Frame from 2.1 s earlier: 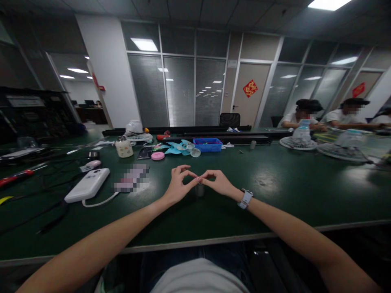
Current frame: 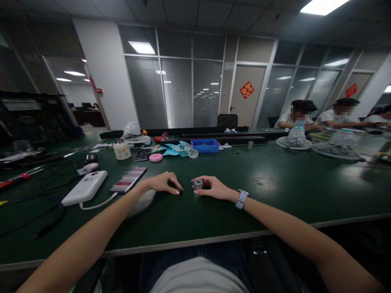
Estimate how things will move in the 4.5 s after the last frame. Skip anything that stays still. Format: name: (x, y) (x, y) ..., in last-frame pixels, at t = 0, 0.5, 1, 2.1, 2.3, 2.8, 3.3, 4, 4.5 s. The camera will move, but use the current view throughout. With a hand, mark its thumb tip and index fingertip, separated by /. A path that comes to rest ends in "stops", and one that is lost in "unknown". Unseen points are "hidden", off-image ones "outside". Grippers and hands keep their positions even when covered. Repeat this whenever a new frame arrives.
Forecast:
left hand: (179, 195)/(183, 190) (194, 177)/(195, 177) (199, 179)/(200, 179) (189, 167)/(189, 166) (180, 186)/(182, 184) (181, 194)/(183, 192) (198, 180)/(200, 180) stops
right hand: (197, 195)/(191, 181) (197, 195)/(192, 184) (197, 194)/(193, 187) (196, 195)/(191, 184) (196, 195)/(191, 185) (196, 195)/(191, 184) (196, 194)/(194, 188) stops

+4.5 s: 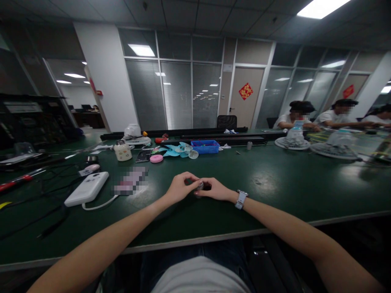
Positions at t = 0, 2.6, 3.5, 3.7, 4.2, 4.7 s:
small gray metal cylinder: (200, 188) (194, 183) (198, 174) (198, 173) (197, 164) (196, 161)
right hand: (197, 195)/(194, 189) (192, 187)/(193, 182) (195, 178)/(195, 174) (194, 178)/(194, 175) (193, 167)/(194, 165) (193, 164)/(192, 161)

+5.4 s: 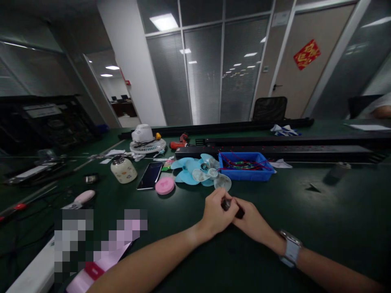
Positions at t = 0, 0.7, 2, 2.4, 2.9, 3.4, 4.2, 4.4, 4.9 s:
small gray metal cylinder: (227, 204) (229, 214) (229, 227) (228, 226) (230, 222) stops
left hand: (232, 202)/(230, 206) (228, 212)/(230, 211) (229, 221)/(232, 224) (226, 216)/(226, 219) (215, 228)/(216, 223) (215, 226)/(216, 224) (229, 217)/(234, 217) (228, 215)/(233, 215) (229, 217)/(235, 217)
right hand: (227, 215)/(225, 211) (221, 223)/(224, 215) (221, 242)/(229, 227) (222, 242)/(229, 226) (225, 233)/(227, 221) (227, 235)/(228, 221) (229, 236)/(231, 220) stops

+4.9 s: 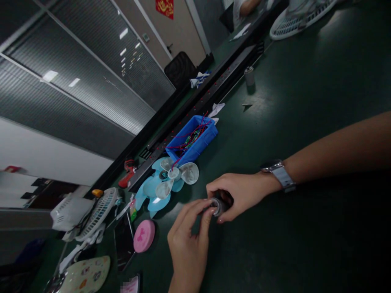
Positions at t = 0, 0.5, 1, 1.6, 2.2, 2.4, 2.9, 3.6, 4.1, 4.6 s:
left hand: (208, 209)/(212, 204) (200, 212)/(202, 206) (208, 227)/(207, 223) (204, 224)/(197, 219) (208, 209)/(200, 206) (207, 210)/(201, 204) (223, 219)/(201, 199) (225, 218)/(213, 198) (225, 219)/(208, 194) (225, 220)/(209, 195)
right hand: (224, 226)/(215, 206) (220, 228)/(215, 209) (219, 229)/(213, 210) (218, 231)/(213, 210) (221, 229)/(217, 208) (216, 224)/(207, 204) (208, 216)/(203, 215) (236, 201)/(231, 199) (238, 202)/(225, 197) (206, 219)/(198, 215)

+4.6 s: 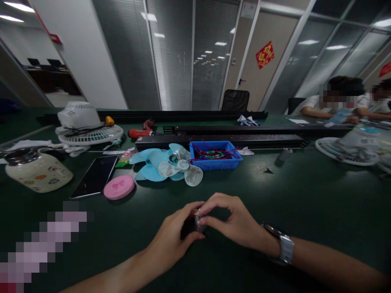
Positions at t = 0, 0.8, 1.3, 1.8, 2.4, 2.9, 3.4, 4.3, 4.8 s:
round pink compact case: (119, 187) (119, 187) (119, 187) (119, 187) (119, 187) (123, 182) (126, 183) (126, 182) (124, 177)
left hand: (201, 234)/(204, 205) (200, 232)/(204, 210) (204, 241)/(203, 220) (201, 243)/(203, 222) (177, 245)/(192, 206) (129, 190)/(133, 173) (127, 193)/(136, 174) (132, 193)/(137, 176) (127, 182)/(131, 168)
right hand: (200, 220)/(197, 213) (197, 222)/(201, 211) (198, 231)/(198, 222) (201, 234)/(204, 232) (213, 228)/(211, 229) stops

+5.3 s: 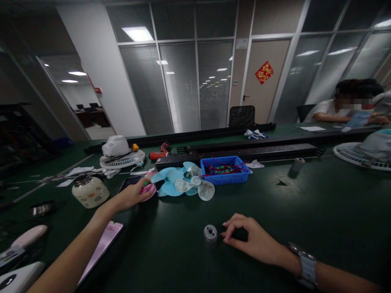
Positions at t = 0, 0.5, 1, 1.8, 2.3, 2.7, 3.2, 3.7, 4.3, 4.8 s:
round pink compact case: (148, 191) (147, 183) (145, 185) (147, 190) (147, 187) (148, 185) (150, 184) (149, 185) stops
left hand: (154, 190)/(152, 184) (149, 185)/(152, 182) (144, 187)/(149, 184) (146, 189)/(151, 183) (140, 191)/(142, 193) (145, 194)/(150, 186) (152, 186)/(154, 182) (142, 186)/(144, 187) (125, 187)/(126, 189) (148, 190)/(152, 181)

